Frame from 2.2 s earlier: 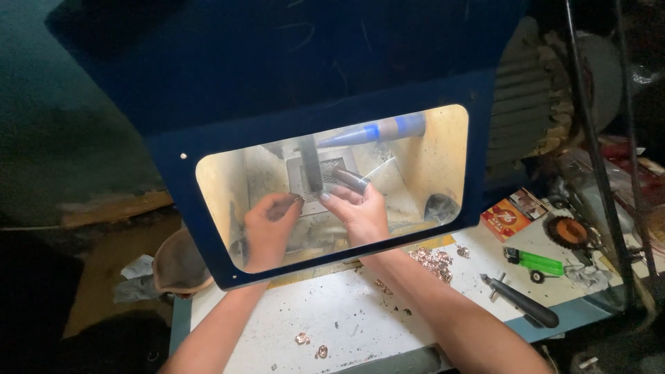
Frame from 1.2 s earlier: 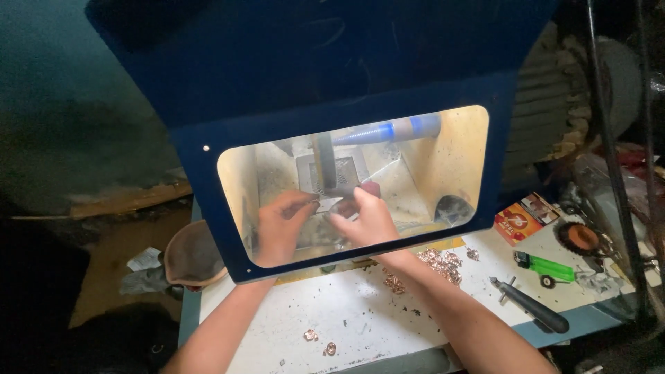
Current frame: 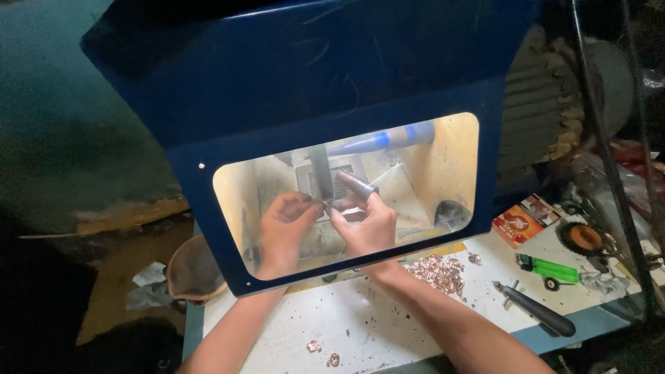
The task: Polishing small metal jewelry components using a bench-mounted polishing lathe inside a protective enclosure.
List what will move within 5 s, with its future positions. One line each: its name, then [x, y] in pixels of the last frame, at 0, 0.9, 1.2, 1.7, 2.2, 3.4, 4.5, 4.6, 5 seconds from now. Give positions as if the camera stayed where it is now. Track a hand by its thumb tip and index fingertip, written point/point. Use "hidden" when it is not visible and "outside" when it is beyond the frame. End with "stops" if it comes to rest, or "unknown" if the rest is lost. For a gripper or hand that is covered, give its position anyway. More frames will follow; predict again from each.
left hand: [322, 207]/[310, 197] [320, 202]/[303, 200] [314, 203]/[297, 201] [316, 210]/[300, 202] [318, 208]/[299, 188] [317, 204]/[301, 190] [321, 209]/[322, 199] stops
right hand: [326, 210]/[339, 176] [320, 205]/[335, 173] [316, 207]/[334, 174] [313, 209]/[331, 182] [321, 211]/[337, 181] [314, 207]/[337, 180] [326, 211]/[346, 174] [324, 209]/[344, 176] [318, 203]/[341, 178]

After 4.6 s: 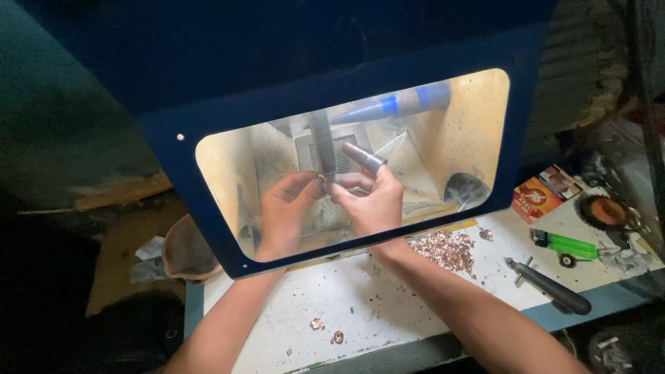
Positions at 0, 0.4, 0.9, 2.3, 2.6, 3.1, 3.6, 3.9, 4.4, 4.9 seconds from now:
left hand: [322, 182]/[322, 172] [321, 178]/[321, 174] [320, 177]/[322, 175] [326, 190]/[312, 178] [332, 195]/[317, 174] [328, 191]/[316, 171] [326, 190]/[323, 177] [323, 187]/[318, 174] [325, 174]/[319, 164] [323, 176]/[317, 164]

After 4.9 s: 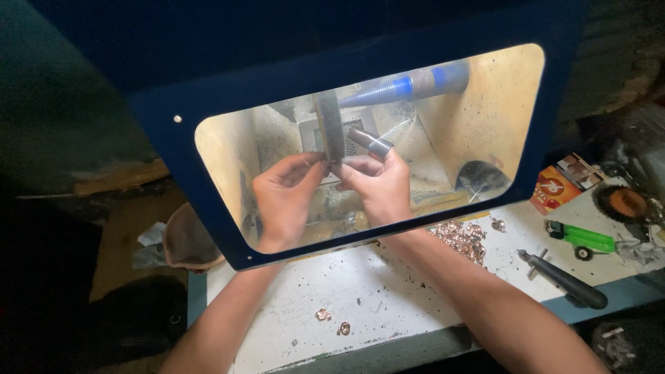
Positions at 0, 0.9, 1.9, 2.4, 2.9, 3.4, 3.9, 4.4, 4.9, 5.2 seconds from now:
small copper-colored jewelry piece: [330, 164] [329, 172] [329, 163] [328, 165] [337, 165] [336, 168] [340, 167] [335, 165] [338, 171] [339, 174]
left hand: [330, 163]/[324, 149] [325, 174]/[324, 169] [329, 168]/[317, 164] [329, 169]/[313, 155] [336, 171]/[328, 163] [335, 168]/[331, 161] [343, 175]/[341, 167] [343, 167]/[344, 162] [347, 177]/[342, 170] [344, 188]/[333, 176]
right hand: [327, 163]/[353, 139] [335, 175]/[357, 130] [334, 164]/[360, 141] [335, 168]/[361, 129] [343, 163]/[371, 132] [335, 164]/[362, 135] [342, 167]/[363, 135] [343, 162]/[361, 140] [342, 174]/[359, 138] [346, 176]/[364, 136]

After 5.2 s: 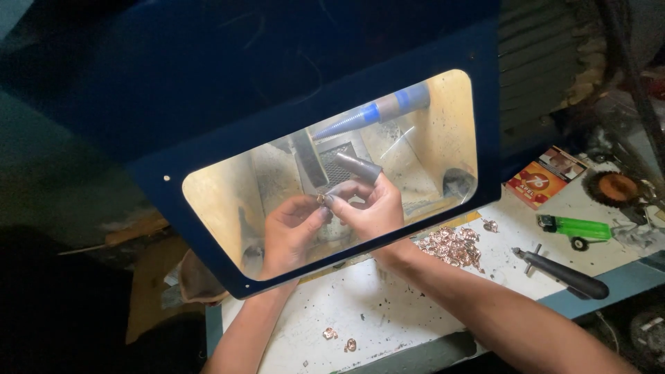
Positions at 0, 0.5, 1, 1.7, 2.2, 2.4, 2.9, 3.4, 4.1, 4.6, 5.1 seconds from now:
left hand: [329, 210]/[319, 200] [312, 196]/[314, 202] [321, 202]/[322, 204] [319, 201]/[318, 202] [317, 194]/[315, 184] [316, 189]/[313, 182] [317, 190]/[315, 183] [318, 189]/[316, 184] [317, 193]/[315, 187] [313, 194]/[309, 192] [312, 212]/[302, 202]
right hand: [326, 200]/[339, 162] [330, 203]/[332, 183] [312, 206]/[315, 204] [315, 204]/[316, 206] [325, 192]/[318, 195] [321, 190]/[317, 196] [315, 185]/[316, 203] [314, 183]/[318, 207] [314, 186]/[317, 210] [318, 191]/[314, 206] [317, 210]/[309, 217]

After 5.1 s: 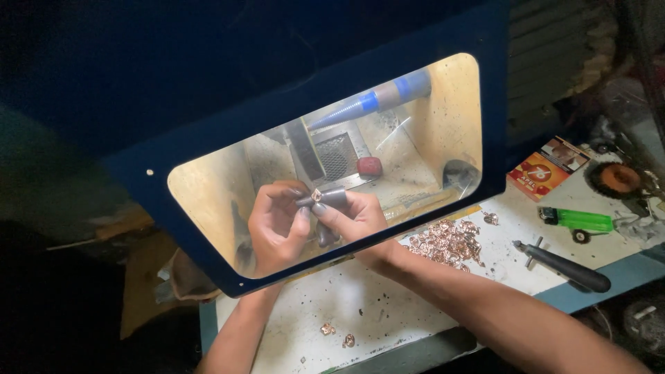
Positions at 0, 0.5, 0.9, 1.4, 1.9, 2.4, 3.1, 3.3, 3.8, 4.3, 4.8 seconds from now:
small copper-colored jewelry piece: [316, 195] [315, 202] [311, 201] [310, 184] [310, 183] [308, 182] [305, 194] [312, 186] [311, 181] [311, 184] [314, 196]
left hand: [308, 207]/[298, 197] [309, 217]/[312, 188] [309, 210]/[304, 195] [308, 192]/[303, 183] [309, 187]/[305, 179] [307, 187]/[302, 181] [303, 198]/[298, 191] [306, 190]/[304, 188] [308, 185]/[306, 184] [308, 185]/[304, 184] [313, 201]/[304, 193]
right hand: [313, 204]/[305, 211] [316, 212]/[310, 215] [313, 208]/[309, 209] [314, 187]/[315, 200] [313, 181]/[319, 199] [304, 183]/[318, 209] [303, 199]/[308, 225] [313, 190]/[313, 208] [305, 182]/[310, 200] [304, 184]/[317, 208] [314, 199]/[320, 222]

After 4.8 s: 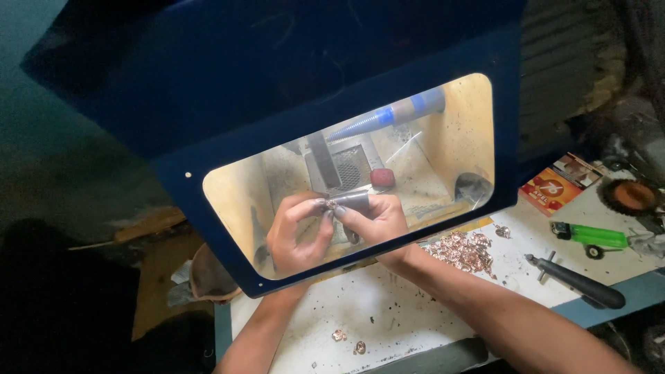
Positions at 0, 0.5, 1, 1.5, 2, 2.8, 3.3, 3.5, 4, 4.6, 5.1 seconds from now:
small copper-colored jewelry piece: [330, 204] [339, 191] [341, 189] [342, 189] [333, 196] [334, 201] [333, 192] [332, 194] [328, 206] [330, 212] [332, 215]
left hand: [330, 208]/[322, 200] [336, 198]/[325, 193] [338, 197]/[323, 195] [337, 196]/[322, 197] [333, 200]/[314, 197] [327, 201]/[320, 200] [329, 198]/[316, 189] [328, 198]/[314, 190] [321, 210]/[319, 199] [329, 212]/[330, 202] [331, 209]/[333, 209]
right hand: [331, 206]/[335, 228] [344, 194]/[344, 214] [343, 192]/[341, 207] [345, 192]/[336, 200] [332, 197]/[329, 218] [335, 210]/[337, 230] [334, 195]/[345, 215] [331, 195]/[342, 216] [330, 213]/[332, 230] [327, 209]/[350, 234] [330, 209]/[353, 236]

